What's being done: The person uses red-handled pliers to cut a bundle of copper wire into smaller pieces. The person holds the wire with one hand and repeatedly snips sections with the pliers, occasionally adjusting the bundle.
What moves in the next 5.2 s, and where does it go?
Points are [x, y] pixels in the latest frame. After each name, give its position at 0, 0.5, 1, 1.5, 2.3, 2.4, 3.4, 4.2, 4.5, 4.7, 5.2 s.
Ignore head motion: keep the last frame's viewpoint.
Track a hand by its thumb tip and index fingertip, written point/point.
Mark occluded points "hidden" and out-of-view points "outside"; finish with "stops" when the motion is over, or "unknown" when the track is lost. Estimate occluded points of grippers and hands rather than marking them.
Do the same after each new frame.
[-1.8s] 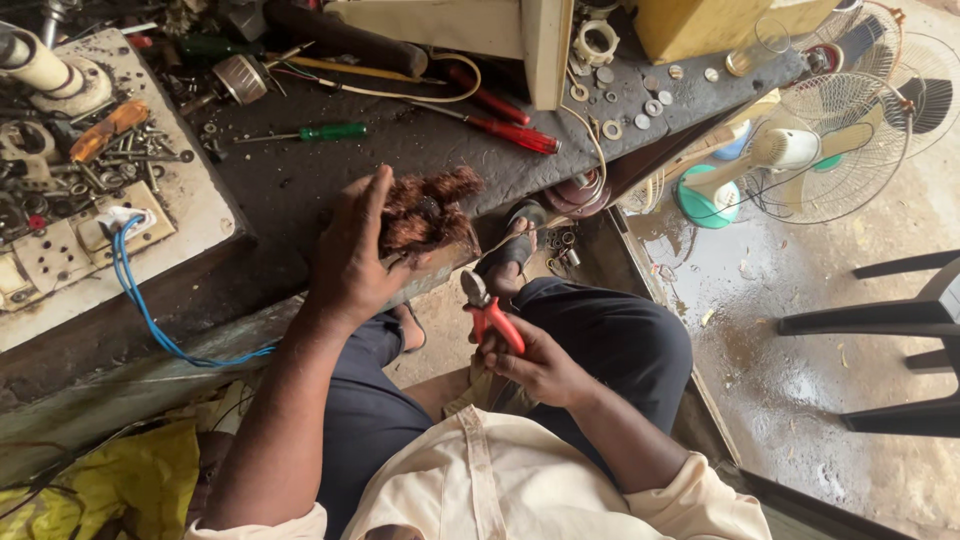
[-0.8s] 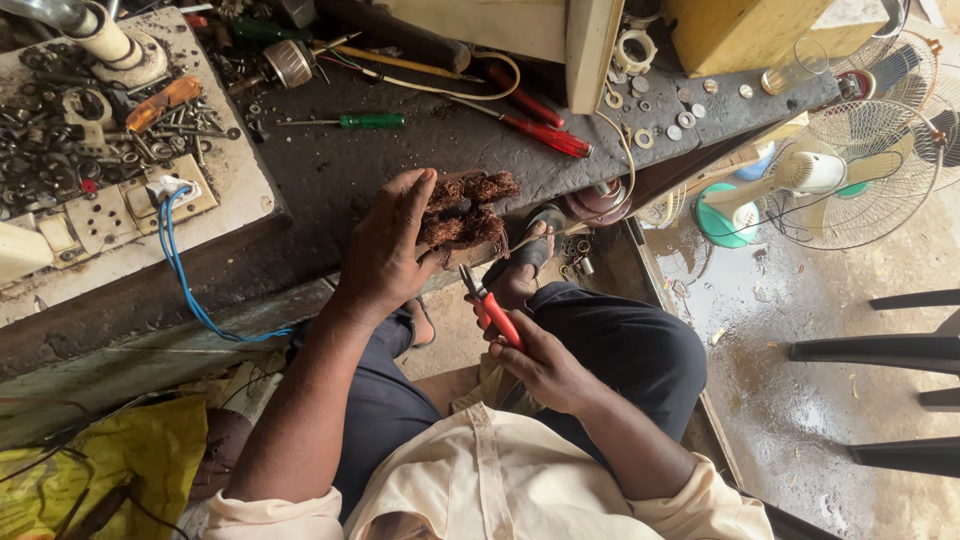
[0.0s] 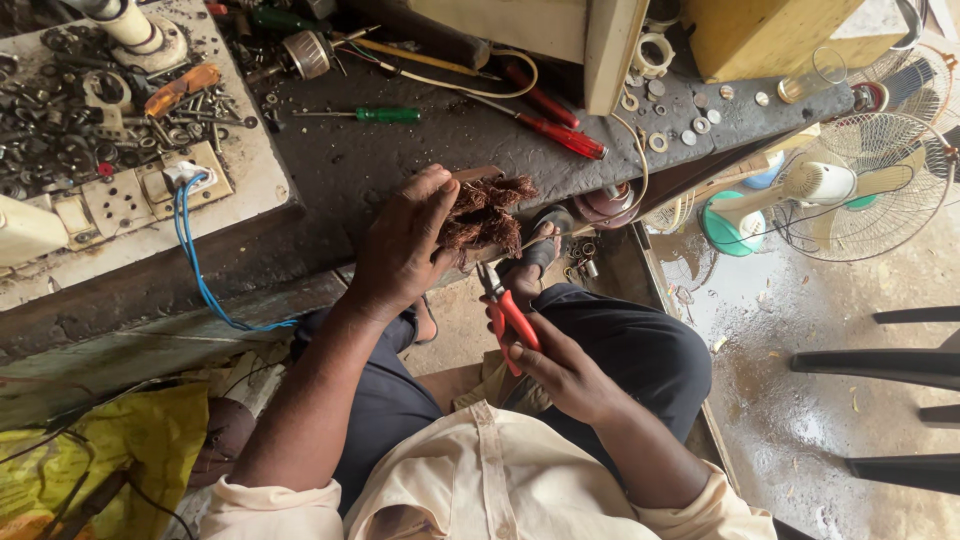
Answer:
copper wire coil bundle: [474, 214] [474, 215] [491, 221] [494, 225] [479, 208] [478, 208] [474, 193] [500, 199] [493, 193] stops
red-handled pliers: [506, 312] [513, 299] [521, 307] [530, 306] [525, 292] [523, 292] [512, 284] [520, 277] [516, 273] [515, 277] [508, 273]
left hand: [457, 247]/[455, 180] [455, 241]/[458, 182] [459, 233]/[479, 209] [470, 234]/[492, 212] [472, 247]/[456, 161] [475, 249]/[454, 159] [494, 193]/[462, 162] [530, 187]/[486, 157] [527, 177]/[483, 149] stops
right hand: [514, 349]/[502, 334] [519, 340]/[510, 326] [534, 335]/[525, 330] [547, 321]/[525, 306] [534, 321]/[522, 317] [530, 322]/[516, 317] [528, 296]/[508, 266] [520, 312]/[512, 303] [513, 311]/[504, 291] [507, 309]/[498, 285] [495, 297]/[491, 271]

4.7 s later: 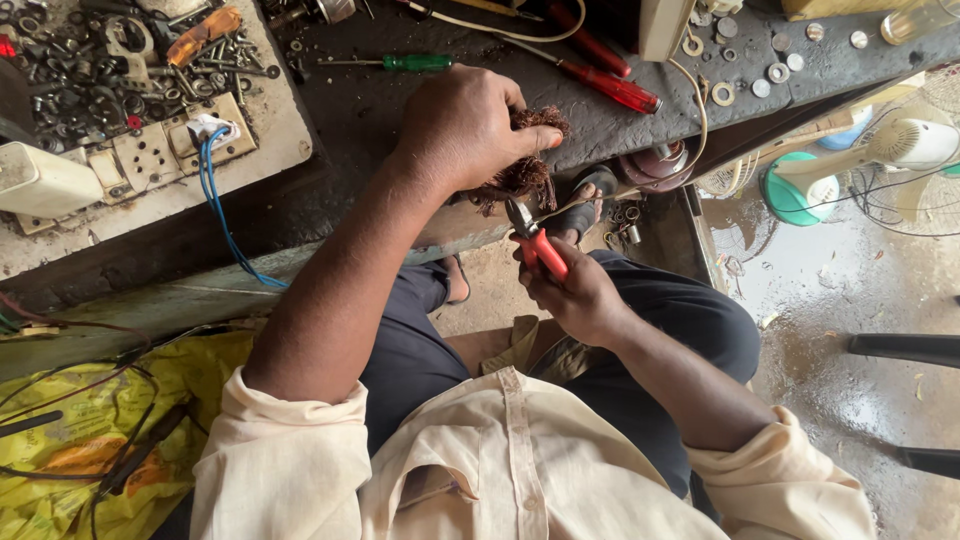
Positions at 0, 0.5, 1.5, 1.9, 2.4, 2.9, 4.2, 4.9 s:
copper wire coil bundle: [519, 159] [521, 158] [503, 149] [503, 146] [506, 144] [509, 148] [528, 143] [540, 137]
red-handled pliers: [537, 249] [530, 245] [537, 230] [536, 231] [535, 235] [548, 272] [555, 232] [568, 240]
left hand: [557, 139]/[511, 109] [560, 140]/[513, 114] [540, 128]/[491, 119] [540, 122]/[490, 118] [539, 121]/[509, 105] [524, 131]/[522, 104] [539, 135]/[532, 89] [546, 144]/[536, 91]
right hand: [527, 283]/[519, 257] [515, 270]/[511, 242] [526, 267]/[510, 231] [522, 263]/[513, 231] [512, 254]/[513, 235] [541, 292]/[530, 274] [547, 254]/[551, 250] [562, 254]/[573, 268]

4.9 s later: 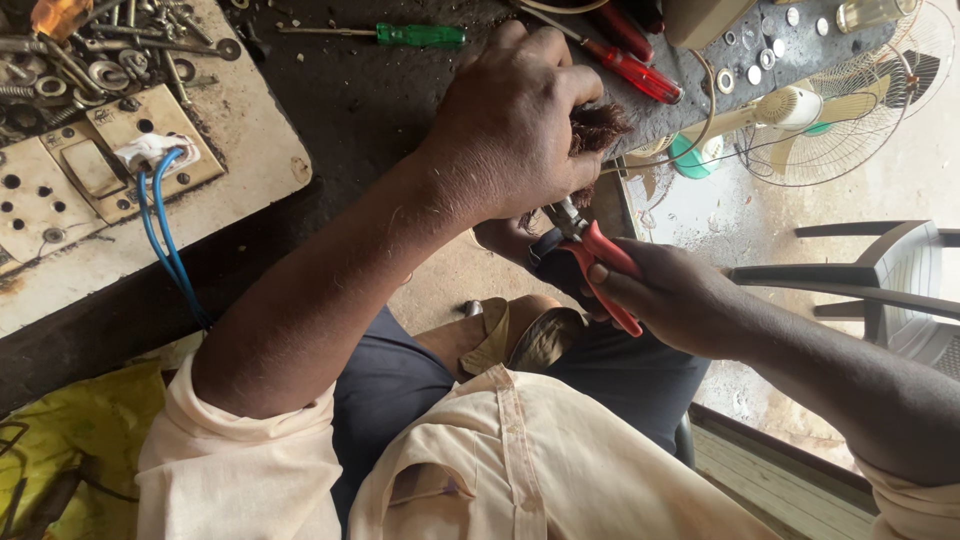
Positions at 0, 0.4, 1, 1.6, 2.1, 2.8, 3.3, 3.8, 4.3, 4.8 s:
copper wire coil bundle: [586, 147] [581, 146] [547, 133] [538, 134] [540, 138] [543, 145] [540, 144] [539, 148] stops
red-handled pliers: [595, 256] [588, 256] [569, 237] [571, 248] [572, 249] [560, 255] [551, 258] [572, 264] [583, 254] [602, 246]
left hand: [593, 156]/[588, 92] [596, 150]/[582, 97] [578, 100]/[558, 68] [563, 105]/[532, 94] [556, 110]/[548, 80] [561, 112]/[551, 90] [566, 118]/[556, 93] [567, 123]/[561, 89] stops
right hand: [595, 276]/[596, 283] [586, 288]/[570, 280] [556, 277]/[546, 246] [558, 288]/[548, 251] [566, 285]/[549, 258] [544, 281]/[535, 253] [541, 285]/[535, 267] [569, 296]/[556, 265] [580, 287]/[575, 269] [602, 283]/[596, 258]

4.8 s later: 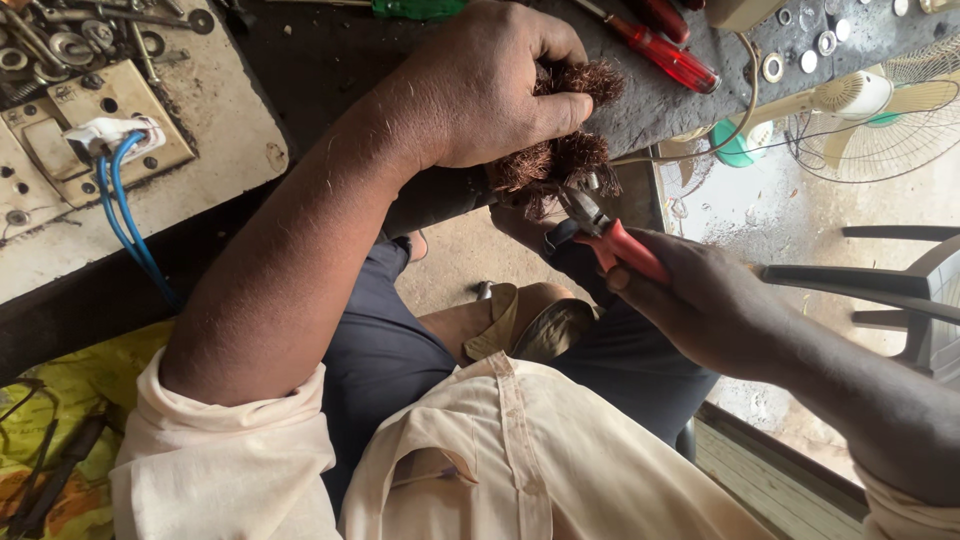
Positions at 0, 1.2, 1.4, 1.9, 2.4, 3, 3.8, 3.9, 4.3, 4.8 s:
copper wire coil bundle: [555, 139] [549, 136] [555, 141] [554, 137] [556, 137] [554, 141] [576, 157] [576, 160] [569, 148] [547, 127]
red-handled pliers: [614, 243] [584, 250] [578, 253] [567, 247] [576, 255] [578, 260] [612, 269] [613, 271] [592, 259] [561, 243]
left hand: [583, 111]/[573, 64] [578, 104]/[565, 59] [579, 109]/[567, 61] [575, 101]/[555, 70] [582, 101]/[571, 58] [584, 107]/[566, 68] [603, 125]/[587, 87] [606, 128]/[589, 89] [597, 112]/[579, 73] [571, 95]/[556, 59]
right hand: [610, 284]/[607, 254] [570, 286]/[556, 252] [560, 280]/[550, 251] [548, 263]/[545, 233] [564, 274]/[552, 232] [570, 284]/[567, 260] [609, 294]/[615, 311] [612, 293]/[609, 310] [573, 299]/[560, 283] [533, 264]/[531, 236]

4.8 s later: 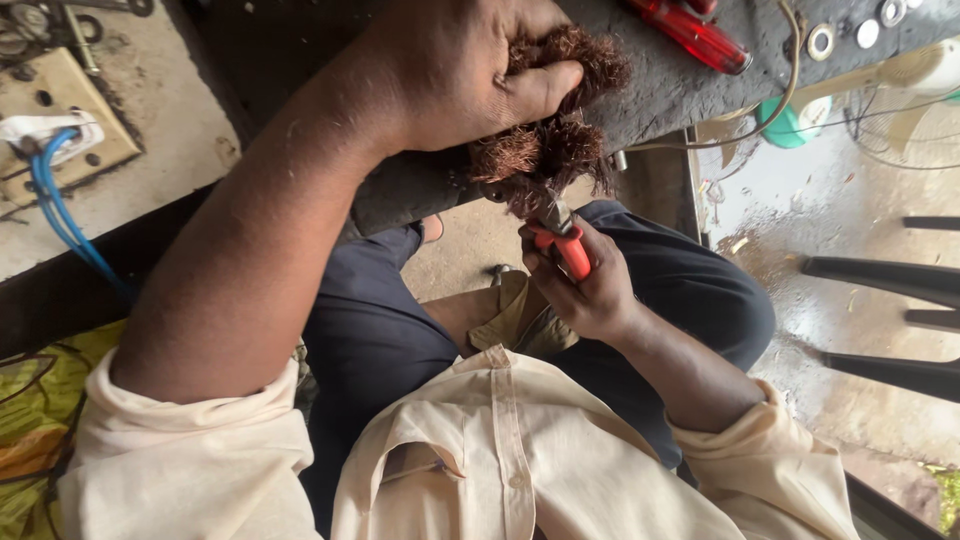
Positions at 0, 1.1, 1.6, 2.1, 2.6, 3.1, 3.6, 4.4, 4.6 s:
copper wire coil bundle: [543, 120] [535, 90] [536, 84] [553, 90] [557, 93] [552, 96] [557, 104] [560, 114] [565, 122]
red-handled pliers: [562, 241] [496, 257] [486, 265] [474, 270] [470, 320] [532, 265] [565, 254] [589, 247] [595, 247]
left hand: [568, 85]/[554, 43] [566, 54]/[545, 27] [570, 36]/[554, 21] [580, 49]/[565, 30] [586, 56]/[576, 28] [587, 59]/[581, 24] [591, 70]/[568, 31] [594, 86]/[584, 35] [598, 94]/[588, 43]
right hand: [532, 262]/[530, 233] [489, 273]/[491, 225] [486, 276]/[482, 232] [476, 284]/[469, 237] [468, 337]/[475, 301] [517, 308]/[508, 268] [544, 302]/[550, 245] [584, 299]/[576, 266] [597, 304]/[590, 284]

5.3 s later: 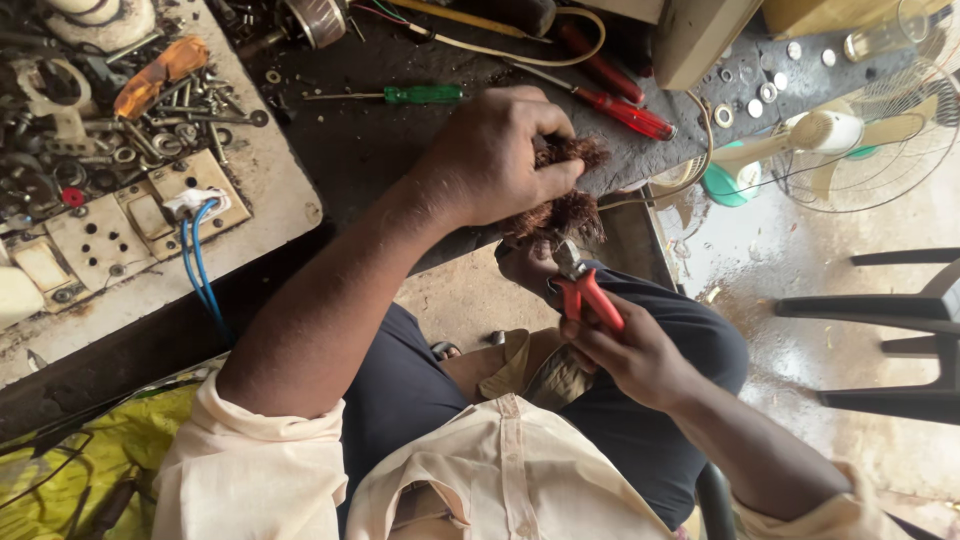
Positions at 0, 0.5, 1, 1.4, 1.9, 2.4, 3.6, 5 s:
copper wire coil bundle: [554, 195] [546, 188] [546, 192] [546, 185] [537, 177] stops
red-handled pliers: [583, 294] [564, 287] [559, 293] [557, 282] [566, 276] [568, 278] [553, 276] [598, 168]
left hand: [578, 171]/[558, 139] [564, 161]/[553, 144] [569, 162]/[547, 158] [563, 155]/[530, 150] [554, 150]/[518, 146] [557, 154]/[531, 142] [554, 151]/[533, 145] [558, 149]/[542, 127]
right hand: [567, 330]/[563, 321] [541, 313]/[536, 289] [539, 310]/[536, 287] [538, 307]/[534, 280] [555, 307]/[544, 282] [557, 304]/[537, 272] [533, 289]/[530, 267] [566, 248]/[572, 222]

